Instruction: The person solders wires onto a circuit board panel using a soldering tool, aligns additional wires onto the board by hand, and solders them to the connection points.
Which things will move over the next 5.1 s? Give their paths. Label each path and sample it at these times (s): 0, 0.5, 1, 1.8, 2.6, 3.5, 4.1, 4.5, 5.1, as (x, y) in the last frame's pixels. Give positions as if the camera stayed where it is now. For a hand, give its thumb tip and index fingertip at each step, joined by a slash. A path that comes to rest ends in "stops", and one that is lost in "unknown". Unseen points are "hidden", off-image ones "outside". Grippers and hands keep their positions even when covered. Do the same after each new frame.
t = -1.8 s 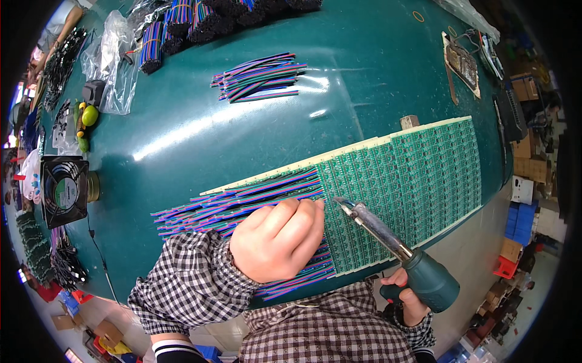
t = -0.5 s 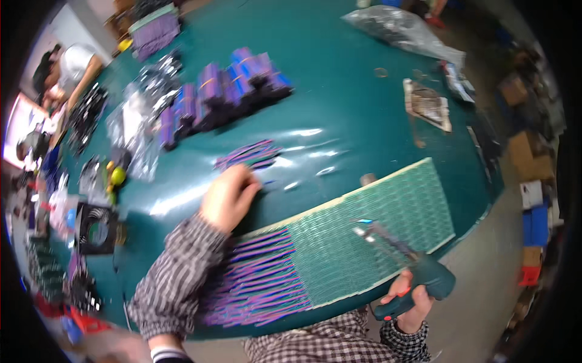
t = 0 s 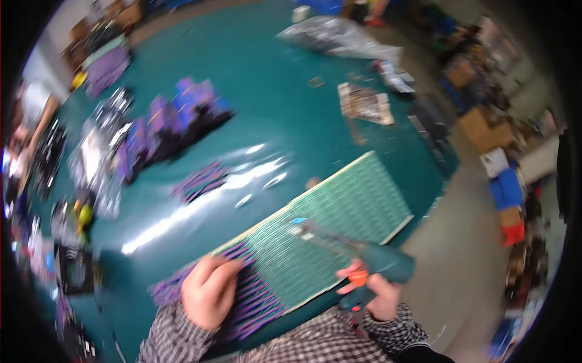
green soldering gun: (366, 254) (372, 267) (365, 280) (355, 285) (360, 286) (359, 285) (354, 286) (359, 286) (359, 286)
left hand: (230, 275)/(236, 264) (258, 287)/(259, 267) stops
right hand: (368, 276)/(354, 258) (375, 292)/(359, 273) (360, 309)/(359, 285) (344, 317)/(354, 289) (349, 317)/(357, 290) (346, 319)/(355, 293) (343, 318)/(351, 292) (345, 320)/(353, 292) (348, 320)/(356, 294)

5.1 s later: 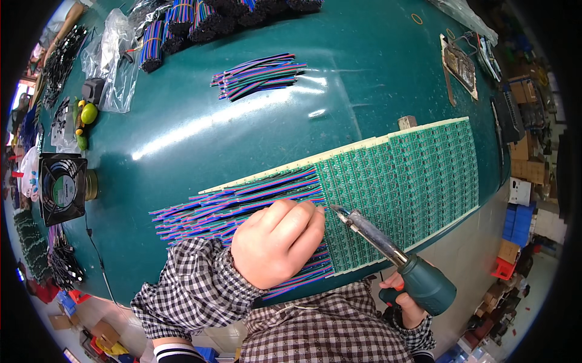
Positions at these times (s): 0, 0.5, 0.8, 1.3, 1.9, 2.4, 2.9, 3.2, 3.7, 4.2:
green soldering gun: (410, 265) (408, 265) (411, 265) (411, 266) (408, 266) (408, 266) (411, 266) (419, 260) (428, 227) (426, 220)
short multicolored ribbon wire: (306, 200) (306, 200) (306, 200) (305, 203) (302, 206) (302, 207) (302, 208) (296, 206) hidden hidden
left hand: (306, 234)/(317, 211) (307, 234)/(317, 212) (307, 234)/(317, 212) (307, 237)/(317, 213) (304, 233)/(318, 212) (309, 230)/(315, 217) (309, 232)/(314, 218) (304, 234)/(314, 214) (226, 104)/(223, 94) (226, 109)/(231, 103)
right hand: (390, 302)/(399, 270) (389, 302)/(399, 270) (388, 303)/(399, 270) (391, 301)/(399, 270) (388, 303)/(399, 272) (387, 303)/(399, 273) (388, 303)/(398, 274) (400, 295)/(400, 270) (425, 248)/(413, 233) (426, 245)/(414, 224)

